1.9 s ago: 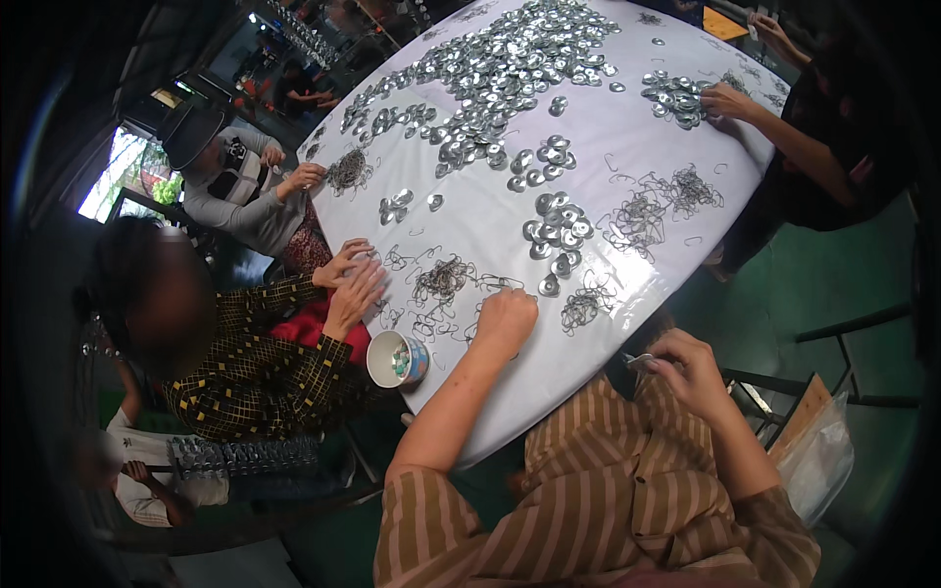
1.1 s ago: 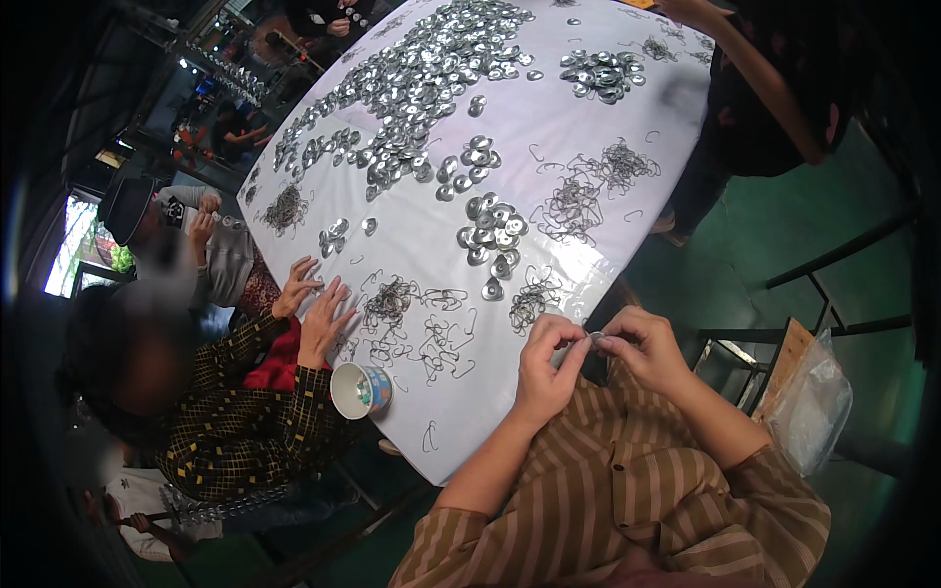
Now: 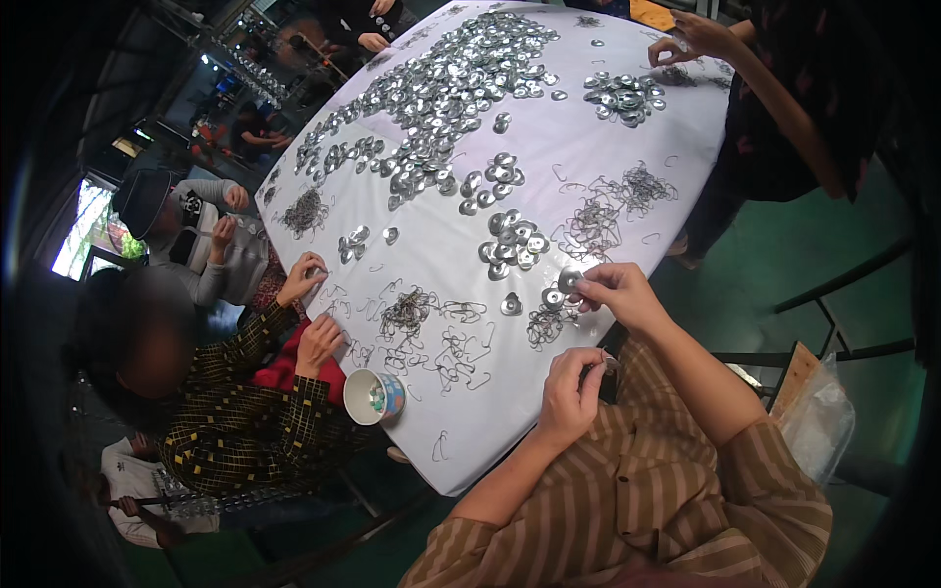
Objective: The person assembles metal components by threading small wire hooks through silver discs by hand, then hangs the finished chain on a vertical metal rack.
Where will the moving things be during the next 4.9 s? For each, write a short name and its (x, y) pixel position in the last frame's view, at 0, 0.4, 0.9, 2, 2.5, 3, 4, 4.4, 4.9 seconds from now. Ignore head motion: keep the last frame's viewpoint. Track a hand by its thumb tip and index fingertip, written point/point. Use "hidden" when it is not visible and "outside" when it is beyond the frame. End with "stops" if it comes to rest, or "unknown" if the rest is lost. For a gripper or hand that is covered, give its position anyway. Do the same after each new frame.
chain of silver discs and hooks: (609, 365) (603, 359) (606, 356) (598, 360) (606, 367) (598, 360) (616, 343) (609, 347) (603, 352)
silver disc: (570, 282) (598, 335) (606, 351) (598, 356) hidden hidden hidden hidden hidden
silver disc: (553, 297) (553, 297) (553, 297) (553, 297) (555, 295) (562, 308) (599, 351) (595, 349) (599, 359)
small wire hook: hidden hidden hidden (588, 347) (606, 362) (596, 356) hidden hidden hidden
left hand: (597, 366)/(598, 358) (593, 359)/(590, 353) (494, 338)/(491, 336) (584, 353)/(581, 349) (588, 372)/(592, 360) (587, 363)/(586, 357) (554, 300)/(561, 279) (484, 360)/(484, 362) (489, 339)/(487, 337)
right hand: (577, 287)/(574, 288) (611, 347)/(608, 340) (624, 358)/(620, 352) (614, 364)/(612, 354) (567, 310)/(566, 289) (576, 308)/(578, 306) (628, 345)/(627, 339) (624, 348)/(623, 344) (616, 352)/(615, 346)

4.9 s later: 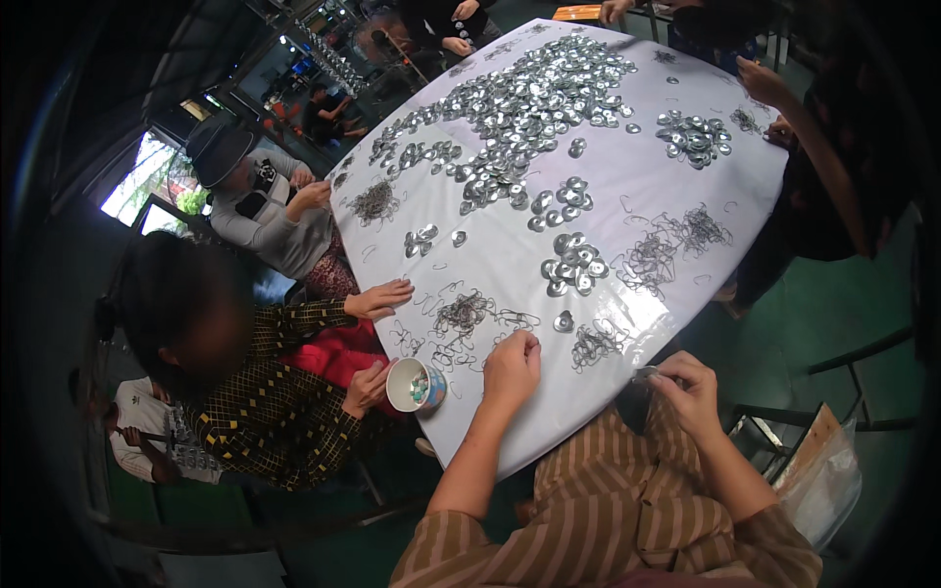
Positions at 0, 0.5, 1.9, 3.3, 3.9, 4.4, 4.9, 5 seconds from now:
chain of silver discs and hooks: (643, 379) (635, 383) (629, 399) (646, 383) (641, 387) (652, 398) (642, 385) (641, 377)
silver disc: (563, 322) (563, 322) (590, 318) (647, 377) (641, 383) hidden hidden hidden
silver disc: hidden hidden hidden hidden hidden (599, 271) (617, 311) (631, 341)
small wire hook: (531, 341) (625, 373) (631, 391) hidden hidden hidden hidden hidden
small wire hook: hidden hidden hidden (529, 373) (633, 374) (652, 392) (642, 380) (639, 373)
left hand: (538, 352)/(536, 350) (620, 379)/(620, 374) (618, 392)/(619, 386) (527, 377)/(530, 377) (629, 380)/(630, 373) (638, 399)/(642, 392) (636, 387)/(633, 379) (634, 381)/(631, 374)
right hand: (654, 381)/(654, 376) (645, 384)/(645, 377) (599, 322)/(599, 318) (664, 384)/(663, 379) (657, 392)/(655, 386) (597, 313)/(603, 296) (624, 318)/(626, 314) (639, 346)/(640, 341)

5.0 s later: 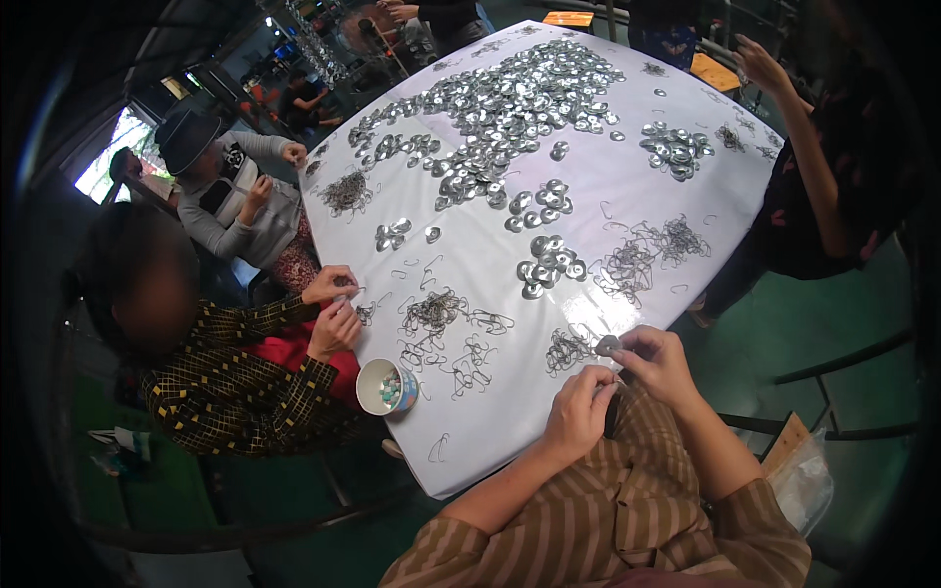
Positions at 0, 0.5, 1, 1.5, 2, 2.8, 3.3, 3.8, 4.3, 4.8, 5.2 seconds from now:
chain of silver discs and hooks: (617, 382) (624, 382) (629, 380) (630, 386) (628, 387) (617, 387) (629, 382) (629, 393) (631, 399) (640, 409) (637, 406)
silver disc: (607, 345) (626, 372) (633, 377) (634, 381) (632, 385) (619, 383) (631, 378) (630, 390) (633, 396) hidden hidden
small wire hook: hidden hidden hidden hidden hidden (605, 391) (624, 377) (625, 386) (628, 394) (641, 406) (639, 402)
left hand: (610, 386)/(608, 379) (615, 389)/(612, 382) (489, 355)/(491, 355) (498, 365)/(505, 346) (492, 330)/(494, 312) (597, 395)/(594, 391) (619, 381)/(617, 379) (619, 395)/(621, 387) (620, 398)/(620, 394) (630, 413)/(629, 407) (630, 411)/(629, 406)
right hand: (615, 351)/(616, 346) (636, 382)/(637, 375) (645, 387)/(647, 382) (645, 391)/(648, 384) (641, 396)/(644, 388) (632, 396)/(632, 389) (634, 393)/(637, 384) (633, 401)/(636, 391) (636, 404)/(641, 394) (599, 292)/(606, 275) (577, 275)/(581, 272)

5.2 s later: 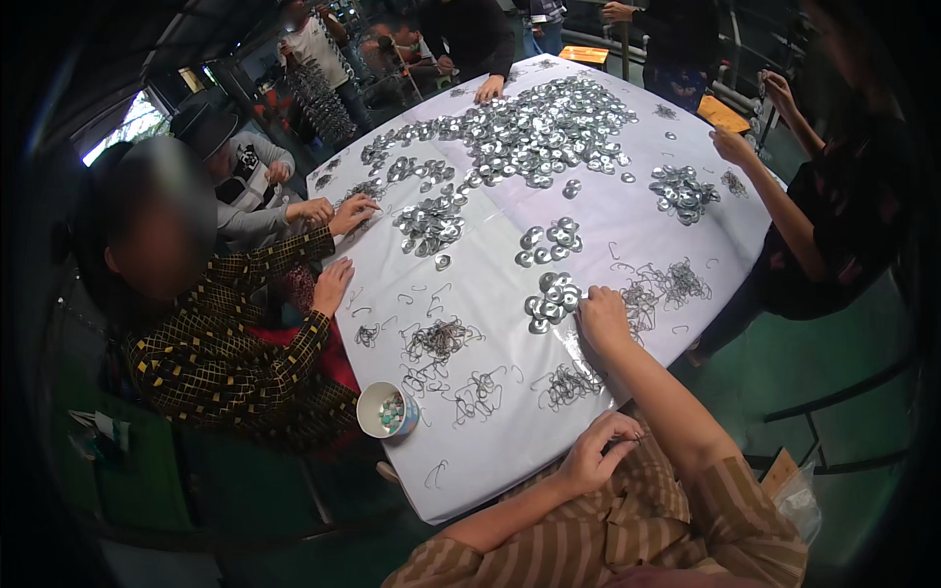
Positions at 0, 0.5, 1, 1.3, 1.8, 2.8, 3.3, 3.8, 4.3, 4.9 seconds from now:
chain of silver discs and hooks: (637, 438) (631, 427) (623, 414) (629, 410) (628, 412) (626, 411) (622, 415) (624, 421) (621, 417) (632, 414)
silver disc: (579, 300) (609, 345) (630, 398) (631, 400) (632, 407) (632, 406) (630, 408) hidden hidden hidden
silver disc: hidden hidden hidden hidden hidden hidden hidden (574, 295) (594, 330) (633, 400)
small wire hook: hidden hidden hidden hidden hidden (615, 403) (617, 404) (625, 418) hidden hidden
left hand: (629, 444)/(628, 438) (623, 431)/(621, 427) (615, 422)/(611, 417) (619, 422)/(615, 416) (532, 380)/(533, 380) (610, 404)/(609, 402) (611, 405)/(612, 400) (618, 424)/(621, 414) (617, 419)/(616, 411) (623, 418)/(619, 413)
right hand: (581, 312)/(585, 309) (615, 354)/(613, 330) (638, 409)/(636, 384) (641, 413)/(639, 388) (643, 422)/(640, 398) (635, 420)/(632, 398) (635, 422)/(632, 400) (575, 312)/(576, 294) (592, 333)/(591, 322) (641, 397)/(629, 372)

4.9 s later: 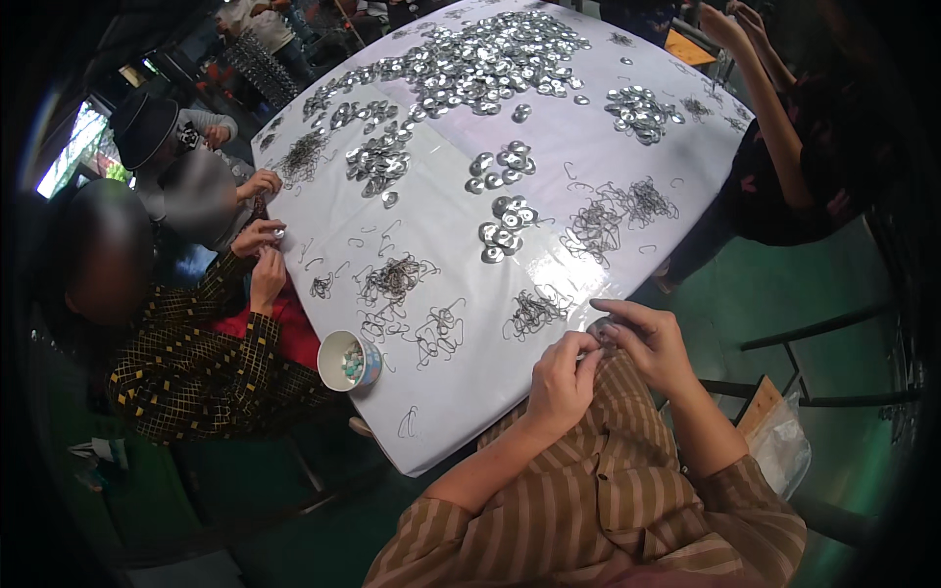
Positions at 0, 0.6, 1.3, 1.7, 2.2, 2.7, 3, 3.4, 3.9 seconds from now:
chain of silver discs and hooks: (604, 345) (602, 336) (600, 325) (595, 332) (595, 326) (599, 353) (601, 347) (594, 318) (594, 334)
silver disc: hidden hidden hidden hidden hidden hidden (527, 234) (597, 307) (599, 326)
small wire hook: hidden hidden (495, 293) (586, 326) (590, 320) hidden hidden hidden hidden
left hand: (595, 350)/(590, 345) (492, 314)/(492, 311) (498, 310)/(495, 307) (582, 334)/(578, 329) (585, 328)/(583, 321) (592, 356)/(595, 344) (593, 352)/(593, 341) (588, 330)/(583, 326) (580, 339)/(578, 329)
right hand: (612, 328)/(597, 301) (617, 338)/(609, 305) (614, 331)/(611, 297) (607, 336)/(605, 301) (605, 327)/(599, 294) (513, 244)/(504, 227) (524, 249)/(532, 235) (599, 308)/(600, 303) (611, 326)/(612, 322)

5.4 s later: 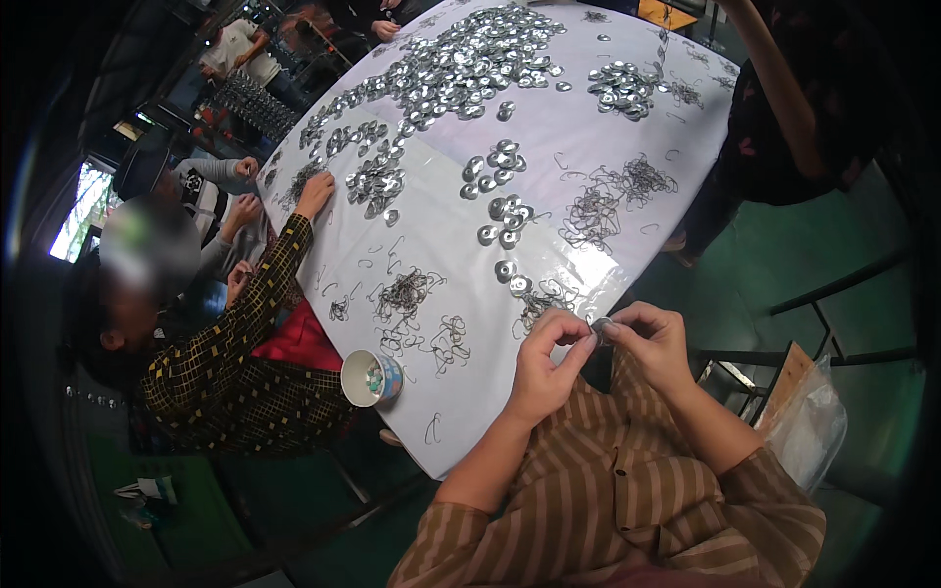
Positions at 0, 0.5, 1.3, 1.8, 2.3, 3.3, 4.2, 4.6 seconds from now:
chain of silver discs and hooks: (600, 331) (599, 330) (590, 347) (575, 333) (580, 340) (587, 340) (597, 334) (596, 338)
silver disc: (519, 285) (519, 285) (537, 272) (561, 320) (569, 336) (584, 334) stops
small wire hook: hidden hidden hidden hidden hidden (481, 325) (447, 366) (473, 364)
left hand: (589, 339)/(585, 337) (588, 331)/(586, 327) (576, 350)/(575, 342) (574, 341)/(568, 336) (544, 339)/(543, 337) (473, 324)/(475, 323) (448, 374)/(445, 373) (469, 371)/(465, 374)
right hand: (608, 327)/(608, 326) (607, 327)/(607, 324) (542, 276)/(548, 278) (585, 328)/(588, 325) (597, 341)/(597, 332) (604, 341)/(603, 335) (613, 337)/(612, 331) (611, 341)/(612, 333)

